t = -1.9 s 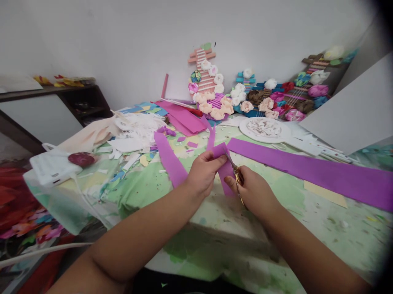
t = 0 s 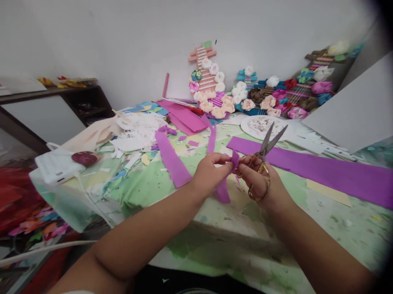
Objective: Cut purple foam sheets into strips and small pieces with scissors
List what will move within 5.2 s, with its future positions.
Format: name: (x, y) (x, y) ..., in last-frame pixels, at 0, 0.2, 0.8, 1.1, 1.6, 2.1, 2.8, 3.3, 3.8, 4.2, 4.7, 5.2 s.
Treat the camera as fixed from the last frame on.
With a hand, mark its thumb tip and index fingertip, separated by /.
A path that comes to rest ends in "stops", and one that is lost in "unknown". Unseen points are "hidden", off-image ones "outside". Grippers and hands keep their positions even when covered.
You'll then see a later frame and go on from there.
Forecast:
gold-handled scissors: (263, 155) (263, 154) (238, 168) (237, 172) (236, 171) (240, 166) (242, 164) (240, 171) (235, 172) (235, 174) (253, 164) (254, 155)
short purple foam strip: (230, 170) (230, 174) (223, 166) (225, 164) (225, 163) (224, 165) (229, 171) (223, 164) (222, 161) (221, 161) (226, 172) (229, 179)
left hand: (235, 163)/(235, 161) (242, 167)/(238, 158) (228, 153)/(224, 148) (230, 154)/(225, 150) (230, 153)/(224, 151) (226, 152)/(221, 148) (233, 158)/(227, 153) (225, 152)/(220, 149) (221, 151)/(218, 147) (221, 152)/(218, 149) (228, 155)/(224, 152) (227, 159)/(230, 158)
right hand: (239, 165)/(243, 163) (240, 166)/(244, 165) (228, 177)/(240, 179) (226, 176)/(238, 182) (227, 176)/(242, 185) (229, 174)/(243, 181) (231, 173)/(243, 183) (229, 177)/(242, 182) (226, 178)/(240, 186) (225, 180)/(241, 188) (238, 167)/(244, 174) (233, 167)/(238, 157)

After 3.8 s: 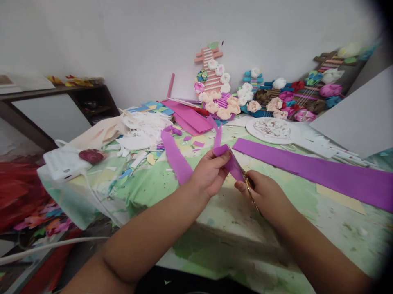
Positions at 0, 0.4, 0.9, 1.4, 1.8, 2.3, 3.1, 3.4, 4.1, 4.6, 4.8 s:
gold-handled scissors: (244, 175) (243, 177) (264, 168) (263, 158) (251, 165) (249, 168) (250, 165) (253, 160) (254, 159) (250, 156) (247, 155)
short purple foam strip: (231, 163) (229, 163) (235, 175) (237, 181) (232, 175) (230, 174) (231, 173) (233, 165) (235, 175) stops
left hand: (230, 153)/(227, 148) (230, 153)/(227, 151) (237, 157)/(233, 154) (235, 161)/(238, 160) (225, 156)/(226, 154) (225, 157)/(226, 156) (236, 160)/(236, 161) (242, 162)/(240, 165) (241, 152)/(241, 159) (242, 156)/(240, 164) (238, 155)/(236, 163)
right hand: (234, 181)/(248, 190) (233, 182)/(249, 191) (247, 170)/(253, 177) (241, 170)/(246, 160) (246, 177)/(255, 173) (247, 177)/(256, 170) (249, 172)/(255, 164) (250, 169)/(259, 162) (251, 168)/(258, 159) (249, 162)/(256, 156) (247, 160)/(255, 155)

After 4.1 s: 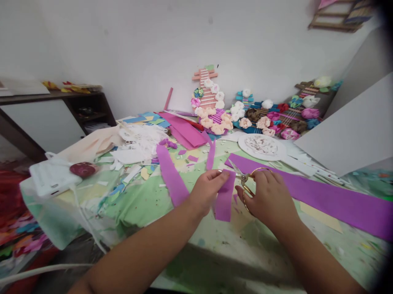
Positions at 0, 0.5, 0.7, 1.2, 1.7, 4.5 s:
gold-handled scissors: (243, 178) (239, 175) (237, 174) (240, 176) (242, 179) (256, 171)
short purple foam strip: (225, 194) (227, 195) (225, 194) (228, 196) (228, 199) (239, 185)
left hand: (231, 173)/(231, 179) (232, 177)/(230, 184) (229, 175)/(227, 182) (231, 178)/(228, 184) (232, 179)/(229, 185) (247, 190)/(239, 176)
right hand: (240, 187)/(247, 178) (239, 181)/(245, 175) (237, 179)/(244, 174) (240, 182)/(248, 178) (243, 183)/(253, 186) (244, 178)/(247, 178)

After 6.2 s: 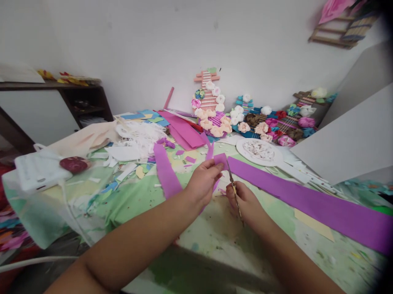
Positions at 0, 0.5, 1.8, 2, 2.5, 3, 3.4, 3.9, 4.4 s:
right hand: (225, 186)/(227, 194) (226, 188)/(228, 196) (224, 188)/(229, 198) (223, 189)/(227, 198) (224, 188)/(230, 199) (224, 189)/(228, 197) (227, 188)/(231, 198) (225, 191)/(230, 196) (225, 193)/(239, 202)

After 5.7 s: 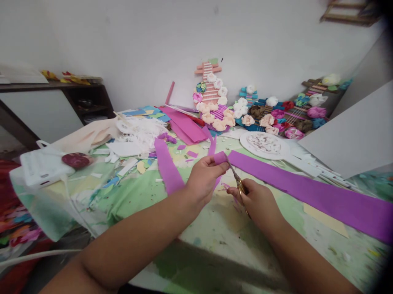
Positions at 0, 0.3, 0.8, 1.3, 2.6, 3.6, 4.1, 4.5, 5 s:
gold-handled scissors: (238, 180) (239, 179) (240, 179) (244, 182) (244, 190) stops
short purple foam strip: (220, 159) (223, 162) (226, 163) (226, 171) (240, 178) (237, 180) (237, 182) (239, 182) (240, 179)
left hand: (230, 164)/(228, 158) (236, 168)/(232, 162) (234, 170)/(231, 164) (228, 165)/(228, 166) (239, 179)/(238, 184) (239, 176)/(242, 181) (241, 177)/(244, 182) (242, 178)/(244, 181) (243, 182)/(245, 180)
right hand: (228, 187)/(245, 198) (229, 187)/(245, 197) (230, 185)/(246, 196) (244, 185)/(251, 190) (243, 176)/(242, 177) (242, 182)/(242, 184) stops

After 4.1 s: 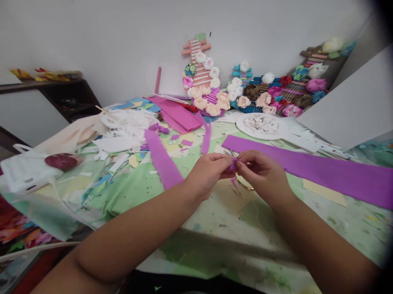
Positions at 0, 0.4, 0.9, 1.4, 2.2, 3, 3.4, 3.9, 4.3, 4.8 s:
left hand: (237, 160)/(240, 164) (237, 160)/(241, 163) (239, 164)/(241, 162) (240, 164)/(240, 162) (239, 166)/(236, 161) (239, 169)/(231, 156) (237, 167)/(230, 154) (238, 169)/(229, 151) (244, 167)/(241, 166) (241, 167)/(237, 169)
right hand: (238, 165)/(238, 165) (238, 165)/(239, 166) (239, 164)/(239, 165) (239, 161)/(243, 157) (239, 161)/(241, 161) (239, 160)/(244, 160) (236, 165)/(245, 159) (241, 169)/(257, 161) (242, 164)/(247, 155) (239, 162)/(239, 164)

